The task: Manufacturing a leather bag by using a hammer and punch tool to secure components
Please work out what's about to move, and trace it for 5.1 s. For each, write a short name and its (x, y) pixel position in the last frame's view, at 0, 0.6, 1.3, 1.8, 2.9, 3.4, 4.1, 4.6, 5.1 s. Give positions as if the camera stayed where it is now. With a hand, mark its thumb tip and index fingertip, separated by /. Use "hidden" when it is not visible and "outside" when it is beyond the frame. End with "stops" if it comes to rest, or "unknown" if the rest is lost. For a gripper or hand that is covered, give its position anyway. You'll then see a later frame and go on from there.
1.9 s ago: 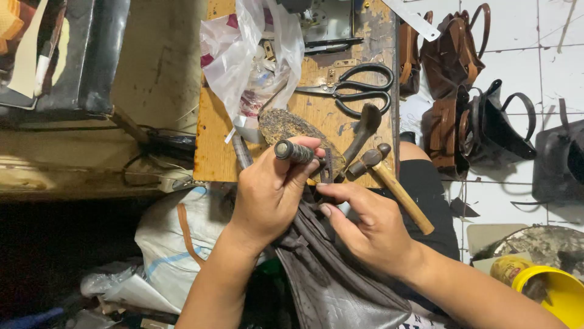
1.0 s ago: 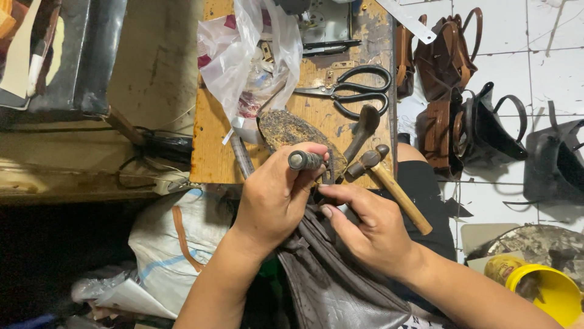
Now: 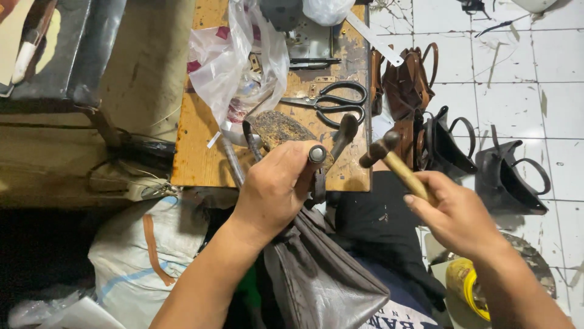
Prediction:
ball-peen hammer with wooden handle: (396, 164) (389, 159) (397, 166) (401, 142) (390, 159) (395, 157) (390, 147) (356, 126) (356, 124)
thick ribbed metal punch: (315, 160) (319, 163) (320, 161) (320, 156) (319, 159) (317, 159) (309, 149) (298, 145) (243, 135)
gray-brown leather handbag: (319, 272) (312, 282) (314, 285) (310, 288) (313, 289) (315, 292) (319, 285) (324, 283) (324, 276)
left hand: (311, 159)/(320, 150) (312, 164)/(320, 153) (308, 165)/(321, 149) (308, 159)/(323, 145) (309, 163)/(319, 152) (313, 162)/(320, 147) (317, 156)/(307, 147) (318, 154)/(312, 149) (263, 150)/(277, 157)
right hand: (409, 201)/(408, 184) (420, 209)/(426, 162) (430, 210)/(453, 170) (444, 195)/(460, 150) (415, 209)/(426, 161) (419, 206)/(433, 159) (369, 195)/(380, 177) (316, 174)/(338, 159) (316, 174)/(337, 158)

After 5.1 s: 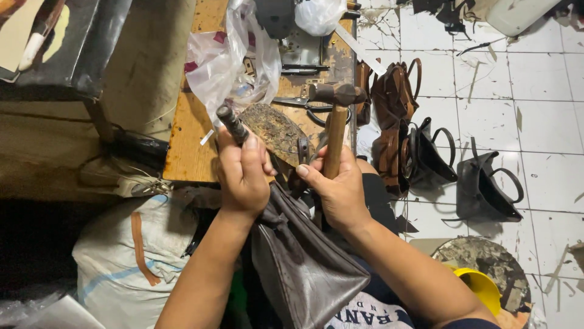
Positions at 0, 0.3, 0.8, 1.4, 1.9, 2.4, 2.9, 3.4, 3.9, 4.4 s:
ball-peen hammer with wooden handle: (337, 122) (337, 124) (367, 154) (345, 176) (348, 178) (348, 178) (348, 178) (348, 178) (348, 178) (344, 176)
thick ribbed metal punch: (234, 125) (268, 154) (267, 159) (264, 149) (265, 145) (264, 143) (272, 138) (275, 141) (278, 141) (282, 145)
left hand: (251, 139)/(263, 148) (286, 176)/(276, 170) (289, 181)/(282, 177) (286, 175)/(276, 171) (288, 169)/(274, 166) (281, 149)/(283, 135) (286, 148)/(287, 135) (287, 149)/(289, 138) (288, 149)/(290, 139) (290, 150)/(293, 143)
right hand: (300, 167)/(319, 154) (300, 168)/(320, 152) (361, 178)/(366, 166) (347, 198)/(354, 180) (289, 190)/(297, 177) (288, 188)/(298, 173) (289, 186)/(297, 172) (289, 185)/(297, 172) (290, 187)/(297, 174) (345, 204)/(363, 190)

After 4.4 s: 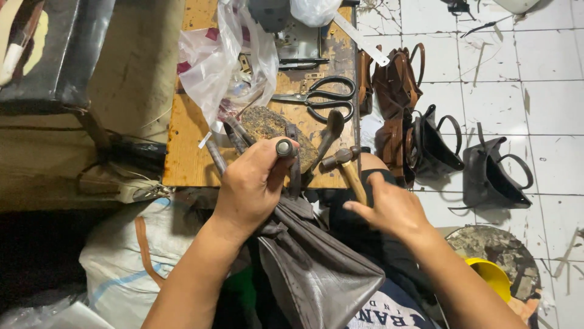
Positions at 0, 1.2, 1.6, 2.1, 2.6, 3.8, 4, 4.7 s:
ball-peen hammer with wooden handle: (349, 174) outside (375, 158) (346, 162) outside (349, 181) stops
thick ribbed metal punch: (284, 151) (299, 147) (297, 151) (293, 152) (297, 146) (270, 190) (273, 215) (207, 205)
gray-brown leather handbag: (312, 260) (304, 277) (304, 280) (304, 279) (304, 275) (315, 296) (318, 306) (306, 301)
left hand: (292, 155)/(296, 147) (286, 159)/(294, 145) (286, 159)/(293, 144) (286, 157)/(293, 150) (283, 160)/(292, 143) (286, 185)/(289, 173) (291, 204)/(294, 192) (234, 205)/(244, 202)
right hand: (352, 203)/(370, 187) (481, 190)/(499, 162) (397, 199)/(406, 158) (382, 204)/(378, 161) (472, 178)/(506, 141) (338, 189)/(334, 175) (293, 198)/(286, 188) (282, 199)/(275, 188)

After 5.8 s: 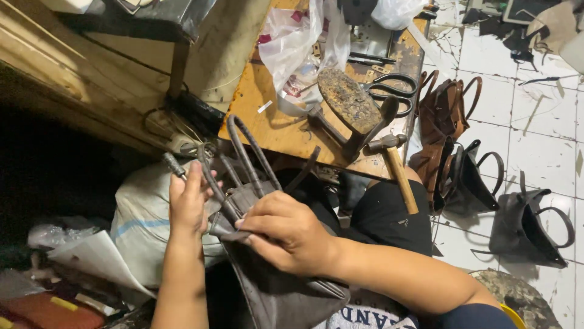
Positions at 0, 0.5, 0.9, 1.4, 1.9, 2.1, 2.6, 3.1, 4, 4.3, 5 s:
thick ribbed metal punch: (177, 168) (187, 169) (180, 168) (172, 118) (309, 67) (307, 76) (303, 82) stops
gray-brown leather handbag: (278, 265) (267, 259) (267, 256) (253, 231) (271, 219) (273, 214) (264, 218) (259, 231) (283, 227) (290, 232) (304, 233)
left hand: (195, 164)/(197, 167) (209, 176)/(206, 176) (201, 168)/(208, 178) (182, 127)/(188, 133) (301, 82)/(295, 81) (297, 87)/(291, 88) (242, 159)/(229, 146) (207, 187)/(202, 188) (235, 270)/(226, 281) (213, 280)/(205, 253) (289, 281)/(287, 278)
right hand: (248, 235)/(238, 224) (287, 203)/(291, 194) (290, 189)/(285, 188) (290, 198)/(287, 200) (297, 190)/(294, 189) (302, 186)/(298, 187) (299, 187)/(296, 182) (297, 196)/(293, 186) (348, 170)/(332, 160) (348, 173)/(335, 168) (346, 184)/(336, 177)

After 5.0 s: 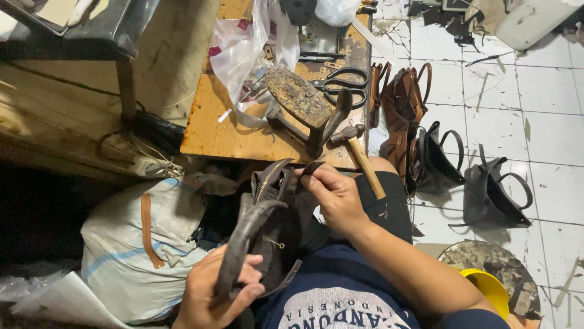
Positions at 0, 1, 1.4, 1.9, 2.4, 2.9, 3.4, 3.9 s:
gray-brown leather handbag: (269, 233) (286, 246) (277, 236) (284, 256) (310, 241) (311, 214) (312, 195) (310, 186)
left hand: (258, 285)/(255, 282) (104, 273)/(148, 280) (93, 271)/(137, 277) outside (343, 319)/(350, 304) (286, 312)/(309, 314) (286, 119)/(301, 98) (297, 107)/(313, 90)
right hand: (305, 177)/(296, 173) (292, 135)/(300, 125) (277, 137)/(268, 113) (263, 125)/(267, 129) (292, 138)/(278, 155) (310, 130)/(307, 151) (308, 126)/(306, 147) (305, 138)/(310, 157)

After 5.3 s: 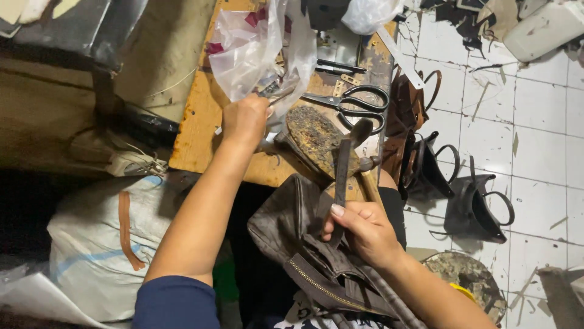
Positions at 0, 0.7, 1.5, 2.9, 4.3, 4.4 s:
gray-brown leather handbag: (315, 249) (324, 257) (331, 270) (340, 274) (345, 269) (347, 270)
thin nail-like metal punch: (280, 97) (267, 106) (317, 157) (333, 170) stops
left hand: (268, 108)/(262, 111) (264, 111)/(267, 106) (334, 176)/(334, 152) (348, 176)/(352, 173) stops
right hand: (334, 209)/(329, 232) (329, 208)/(340, 233) (330, 204)/(344, 229) (331, 205)/(345, 230) (335, 200)/(340, 225) (335, 201)/(341, 225)

